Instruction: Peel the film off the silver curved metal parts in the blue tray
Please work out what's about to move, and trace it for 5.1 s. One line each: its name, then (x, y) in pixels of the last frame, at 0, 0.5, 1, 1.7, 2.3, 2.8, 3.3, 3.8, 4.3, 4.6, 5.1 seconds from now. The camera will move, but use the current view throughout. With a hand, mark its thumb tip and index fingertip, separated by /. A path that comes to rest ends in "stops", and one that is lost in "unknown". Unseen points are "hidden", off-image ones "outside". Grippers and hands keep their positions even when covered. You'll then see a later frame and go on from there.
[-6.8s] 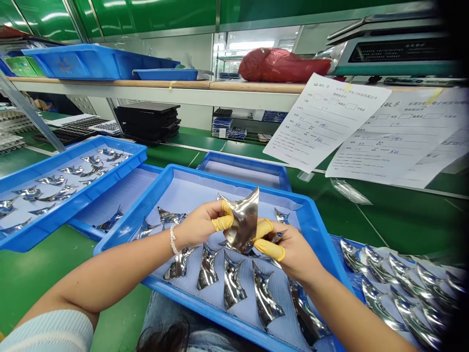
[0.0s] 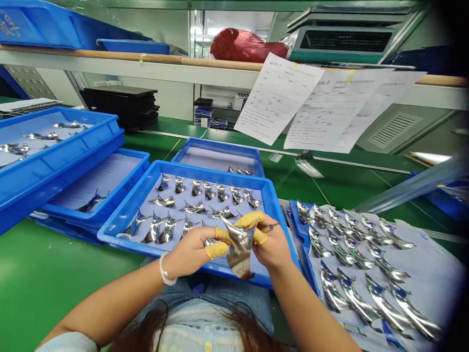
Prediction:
silver curved metal part: hidden (167, 218) (187, 222) (186, 222) (165, 223) (228, 230) (243, 232) (242, 242) stops
silver curved metal part: (234, 237) (234, 237) (234, 237) (234, 237) (234, 237) (234, 237) (234, 237) (234, 241) (218, 242) (213, 234) (199, 234)
left hand: (230, 247)/(235, 244) (207, 254)/(207, 253) (200, 226)/(197, 234) (203, 221)/(198, 232) (201, 232)/(203, 226) (202, 233)/(205, 229) (204, 249)/(206, 246) (204, 249)/(205, 247) (212, 250)/(218, 245) (217, 258)/(215, 260) (204, 250)/(205, 253)
right hand: (247, 228)/(243, 226) (225, 250)/(222, 252) (221, 263)/(213, 266) (228, 250)/(221, 260) (220, 252)/(215, 257) (261, 249)/(263, 255) (270, 262)/(270, 266) (241, 232)/(242, 233) (228, 228)/(226, 228) (227, 235)/(223, 225) (224, 267)/(216, 273)

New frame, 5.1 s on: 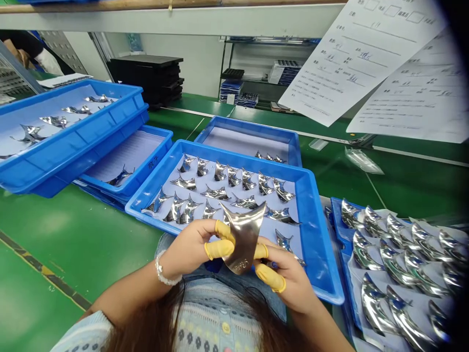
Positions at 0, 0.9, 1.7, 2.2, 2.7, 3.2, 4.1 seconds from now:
silver curved metal part: hidden hidden (263, 238) (255, 233) stops
left hand: (236, 247)/(232, 247) (226, 222)/(228, 233) (224, 238)/(228, 230) (225, 257)/(226, 250) (224, 261)/(224, 250) (221, 237)/(224, 237) (227, 248)/(231, 249)
right hand: (256, 268)/(244, 270) (263, 255)/(254, 260) (274, 249)/(272, 255) (263, 251)/(261, 253) (249, 241)/(251, 242) (233, 216)/(233, 216) (246, 259)/(245, 261)

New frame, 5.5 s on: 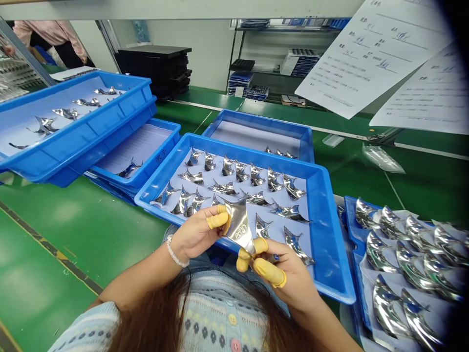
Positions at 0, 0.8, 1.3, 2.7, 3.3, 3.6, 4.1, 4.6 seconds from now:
silver curved metal part: hidden hidden hidden (215, 215) (252, 235) (259, 237) (255, 233) (247, 234)
left hand: (230, 215)/(230, 221) (231, 221)/(229, 220) (238, 216)/(231, 219) (218, 204)/(220, 203) (245, 225)/(253, 213) (245, 244)/(247, 235) (249, 250)/(243, 244) (244, 224)/(235, 231)
right hand: (252, 260)/(243, 262) (247, 252)/(240, 257) (263, 239)/(256, 229) (277, 235)/(267, 232) (250, 256)/(249, 265) (253, 258)/(250, 262) (253, 255)/(250, 262) (261, 266)/(249, 270)

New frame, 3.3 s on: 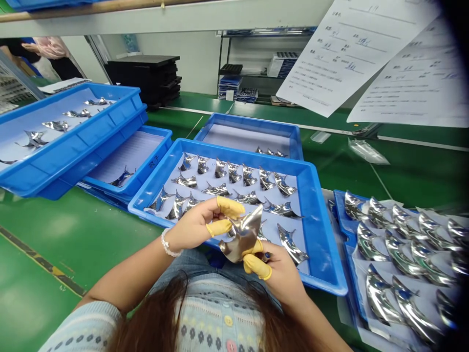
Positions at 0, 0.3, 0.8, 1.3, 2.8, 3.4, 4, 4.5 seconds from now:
silver curved metal part: (243, 235) (249, 236) (245, 233) (237, 234) (223, 205) (212, 220) stops
silver curved metal part: (192, 202) (192, 202) (192, 202) (192, 202) hidden hidden hidden (187, 211)
left hand: (233, 225)/(241, 213) (234, 244)/(237, 235) (238, 249)/(233, 245) (232, 224)/(226, 232) (222, 208)/(221, 211) (215, 215)/(208, 213) (208, 210)/(210, 206) (192, 201)/(194, 200)
right hand: (241, 256)/(242, 265) (244, 258)/(242, 262) (244, 254)/(242, 262) (251, 264)/(241, 270) (255, 234)/(250, 234) (258, 235)/(253, 237) (259, 236)/(254, 237) (258, 236)/(250, 234)

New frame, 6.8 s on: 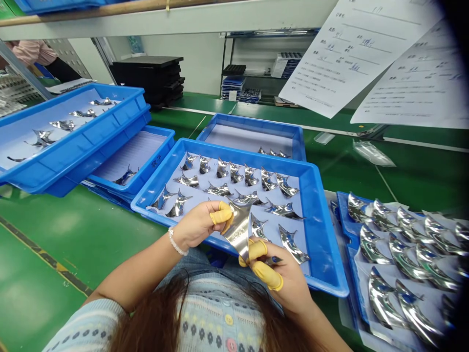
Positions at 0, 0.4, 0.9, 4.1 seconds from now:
silver curved metal part: (239, 229) (239, 220) (233, 218) (195, 204)
silver curved metal part: (178, 204) (178, 204) (178, 204) (224, 240)
left hand: (235, 212)/(223, 220) (231, 213)/(224, 221) (228, 212)/(222, 217) (223, 249)/(221, 243)
right hand: (250, 262)/(244, 267) (247, 252)/(238, 258) (247, 250)/(241, 239) (240, 257)/(234, 261)

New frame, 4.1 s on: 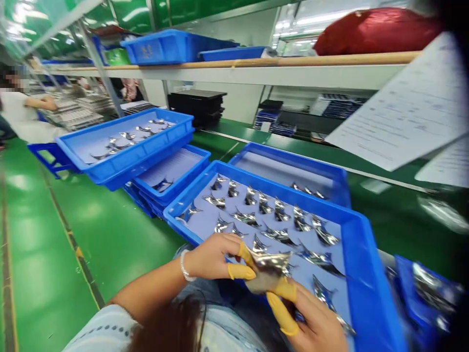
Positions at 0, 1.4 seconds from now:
silver curved metal part: (267, 271) (265, 258)
left hand: (259, 281)/(253, 274) (256, 238)/(246, 249)

